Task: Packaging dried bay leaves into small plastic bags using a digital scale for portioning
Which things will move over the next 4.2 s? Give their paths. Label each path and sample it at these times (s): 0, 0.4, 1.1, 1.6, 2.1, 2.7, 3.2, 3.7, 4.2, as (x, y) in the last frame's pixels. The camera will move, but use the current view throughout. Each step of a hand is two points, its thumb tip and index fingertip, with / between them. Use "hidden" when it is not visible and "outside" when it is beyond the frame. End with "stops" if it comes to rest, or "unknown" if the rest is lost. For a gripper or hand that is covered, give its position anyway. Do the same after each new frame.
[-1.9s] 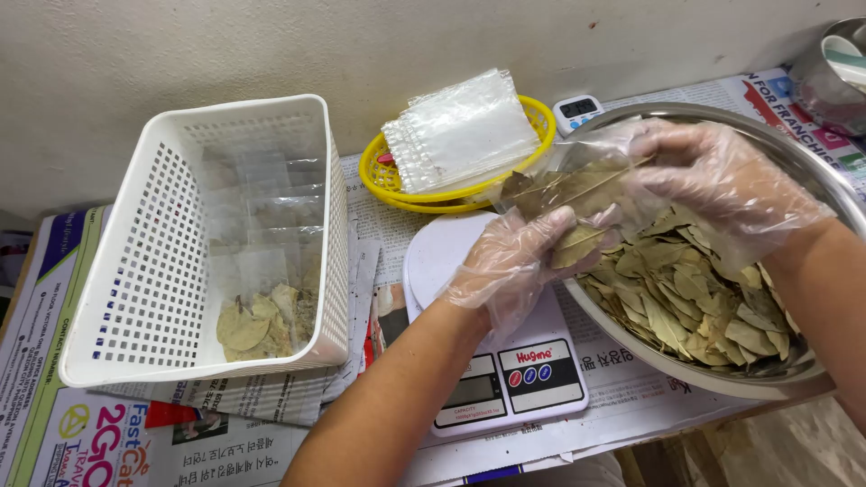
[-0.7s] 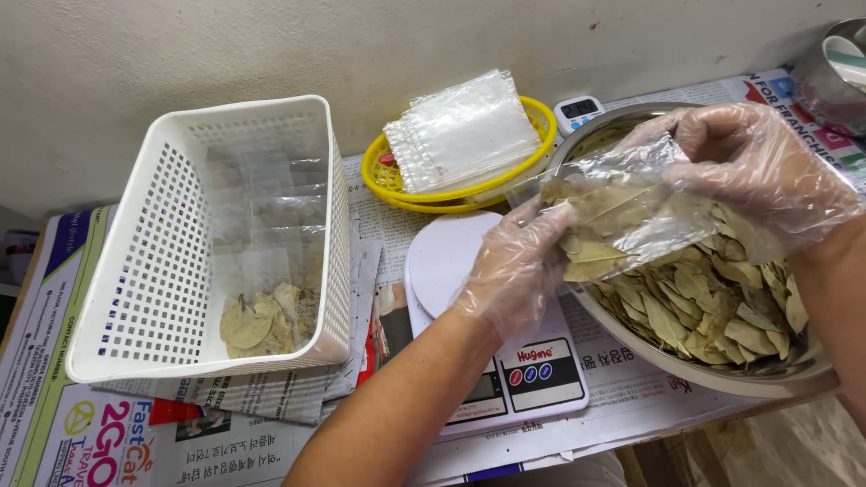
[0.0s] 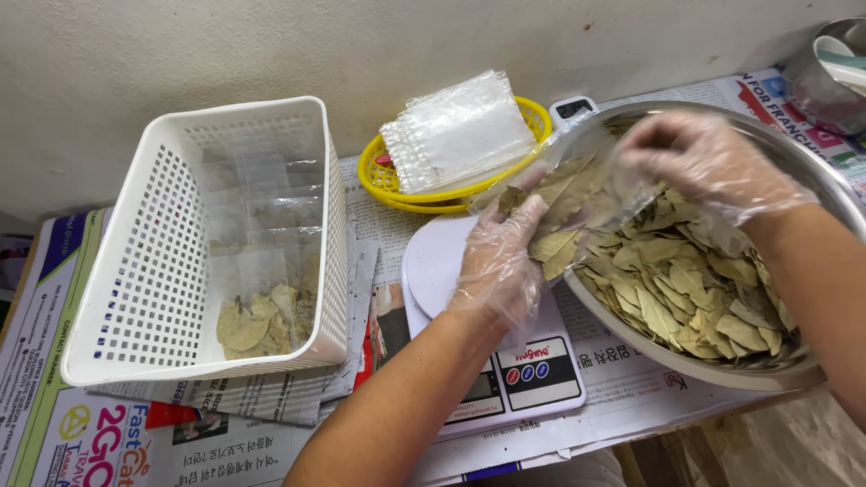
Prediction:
clear plastic bag: (568, 203) (555, 199) (594, 199) (601, 211) (599, 208) (597, 221) (597, 213) (603, 221) (571, 196)
dried bay leaf: hidden hidden (657, 133) (651, 134) (656, 170) (619, 197) hidden hidden hidden
left hand: (546, 202)/(543, 167) (536, 194)/(537, 174) (556, 206)/(554, 167) (568, 212)/(571, 173) (562, 210)/(563, 172) (577, 216)/(573, 180) (571, 216)/(568, 175) (560, 212)/(561, 188) (536, 196)/(529, 167)
right hand: (625, 168)/(617, 163) (580, 226)/(566, 220) (660, 148)/(671, 125) (666, 131)/(683, 111) (678, 169)/(672, 156) (622, 166)/(650, 144) (651, 150)/(606, 149) (692, 139)/(636, 186) (611, 233)/(581, 211)

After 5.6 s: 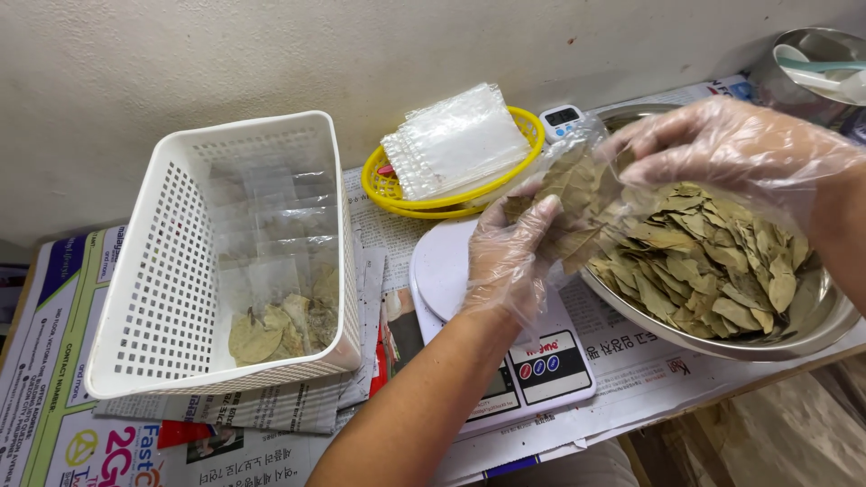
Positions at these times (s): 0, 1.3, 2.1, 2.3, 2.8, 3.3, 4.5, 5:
clear plastic bag: (575, 203) (472, 238) (472, 280) (472, 280) (474, 267) (223, 232) (290, 294) (290, 294)
left hand: (554, 205)/(540, 187) (430, 269)/(384, 219) (490, 311)/(406, 228) (486, 317)/(429, 233) (480, 315)/(421, 241) (470, 310)/(460, 291) (482, 269)/(497, 223) (476, 153)/(469, 112)
right hand: (630, 182)/(610, 173) (503, 206)/(474, 186) (468, 204)/(516, 212) (464, 214)/(498, 214) (501, 222)/(502, 222) (280, 164)/(276, 163) unknown

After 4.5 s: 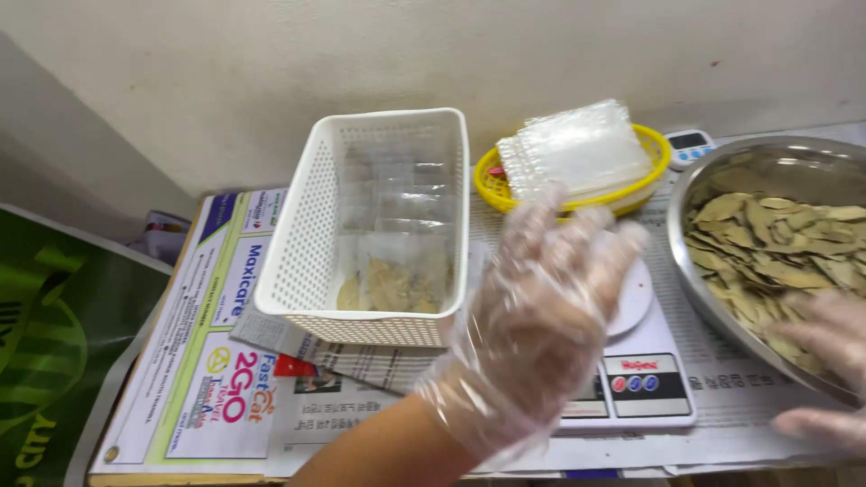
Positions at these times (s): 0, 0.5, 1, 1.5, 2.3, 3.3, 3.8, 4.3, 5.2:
clear plastic bag: hidden (576, 137) (559, 143) (593, 125) (755, 247) (737, 234) (733, 218) (710, 226) (716, 231)
steel bowl of bay leaves: (792, 268) outside (861, 266) (841, 277) stops
small bunch of bay leaves: hidden hidden hidden hidden hidden (780, 142) (810, 120) (710, 191) (701, 207)
left hand: (607, 272)/(635, 229) (584, 168)/(582, 128) (541, 201)/(559, 162) (604, 143)/(619, 120) (704, 203)/(704, 216) (682, 196)/(680, 222) (674, 191)/(681, 217) (679, 190)/(681, 209) (705, 228)/(704, 215)

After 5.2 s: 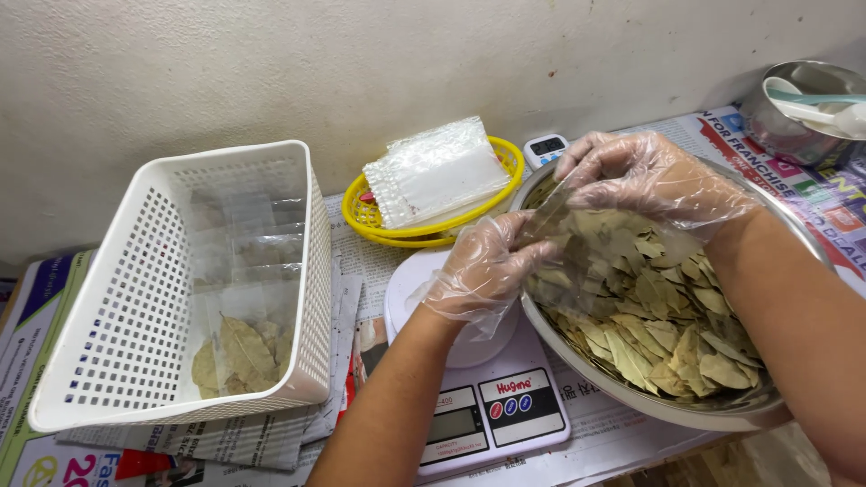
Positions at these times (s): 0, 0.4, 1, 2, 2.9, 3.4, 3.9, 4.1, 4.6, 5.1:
clear plastic bag: (566, 246) (564, 252) (558, 237) (576, 250) (575, 253) (575, 267) (570, 244) (574, 237) stops
small bunch of bay leaves: (548, 223) (560, 252) hidden (561, 266) (561, 269) hidden hidden hidden hidden hidden
dried bay leaf: hidden hidden hidden (604, 145) (571, 205) (555, 230) (547, 231) (545, 224) hidden hidden
dried bay leaf: hidden hidden hidden hidden hidden hidden hidden hidden (629, 159) (604, 209)
left hand: (556, 244)/(559, 228) (548, 238)/(549, 229) (541, 205)/(550, 214) (537, 228)/(556, 241) (539, 229)/(551, 232) (536, 225)/(551, 218) (545, 252)/(546, 232) (546, 247)/(547, 225) (540, 238)/(536, 238) (541, 240)/(526, 249)
right hand: (573, 204)/(573, 202) (556, 193)/(551, 190) (585, 278)/(576, 265) (635, 124)/(660, 99) (602, 186)/(606, 161) (583, 219)/(585, 246) (584, 195)/(562, 195) (614, 192)/(606, 188) (640, 153)/(646, 145) (615, 181)/(613, 165)

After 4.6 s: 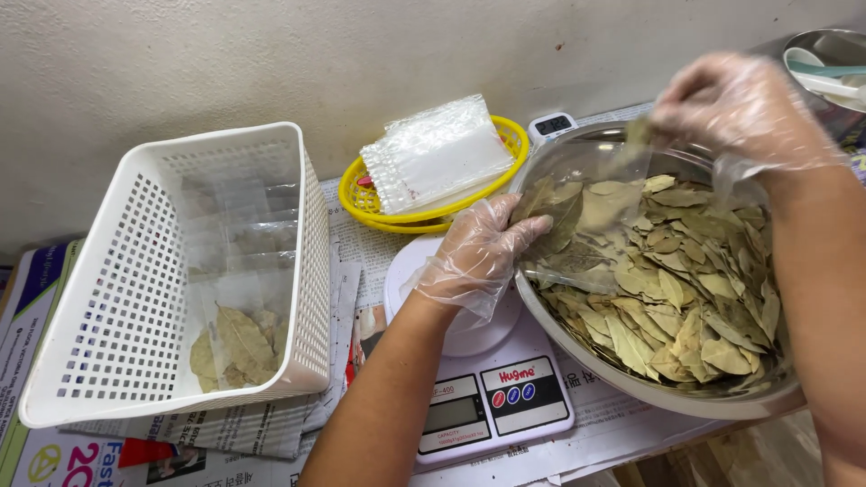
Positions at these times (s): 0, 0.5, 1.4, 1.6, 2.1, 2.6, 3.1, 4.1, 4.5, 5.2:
clear plastic bag: (582, 219) (582, 225) (586, 227) (586, 227) (587, 228) (569, 226) (571, 229) (555, 196) (554, 191) (568, 233)
dried bay leaf: (639, 138) (612, 192) hidden hidden hidden hidden hidden hidden hidden hidden
long dried bay leaf: hidden hidden (636, 100) (634, 94) (668, 72) (578, 176) hidden hidden hidden hidden
dried bay leaf: hidden hidden hidden hidden hidden hidden hidden hidden (649, 97) (595, 226)
left hand: (545, 223)/(540, 223) (545, 225)/(529, 234) (547, 225)/(546, 230) (545, 225)/(545, 230) (547, 225)/(543, 235) (542, 214)/(555, 214) (540, 208)/(552, 211) (553, 229)/(537, 185) (551, 239)/(554, 191) (555, 239)/(558, 201)
right hand: (651, 132)/(657, 123) (625, 162)/(623, 145) (671, 47)/(689, 43) (679, 46)/(692, 43) (724, 15)/(724, 21) (608, 185)/(615, 190) (630, 155)/(585, 180) (594, 240)/(575, 229) (654, 84)/(679, 64) (585, 188)/(582, 201)

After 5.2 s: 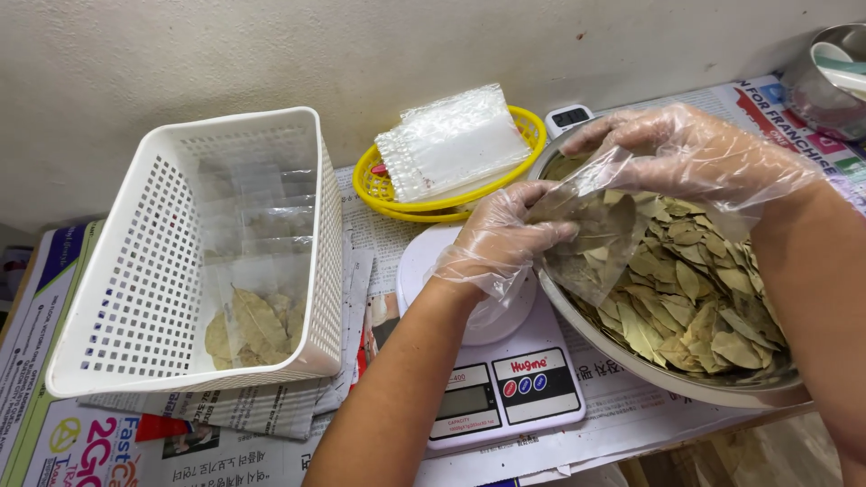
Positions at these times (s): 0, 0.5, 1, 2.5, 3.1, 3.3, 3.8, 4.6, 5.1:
clear plastic bag: (589, 223) (570, 196) (463, 288) (468, 284) (449, 267) (452, 267) (199, 247) (238, 308) (238, 308)
left hand: (574, 230)/(578, 192) (522, 191)/(542, 186) (384, 279)/(366, 217) (476, 328)/(434, 217) (448, 288)/(342, 212) (448, 288)/(350, 206) (447, 264)/(422, 256) (425, 279)/(397, 252) (445, 290)/(429, 239)
right hand: (608, 178)/(604, 191) (592, 150)/(577, 132) (441, 241)/(423, 223) (476, 246)/(486, 221) (496, 225)/(473, 185) (476, 236)/(463, 237) (252, 235)/(247, 225) (251, 154)/(229, 145) (486, 178)/(479, 141)

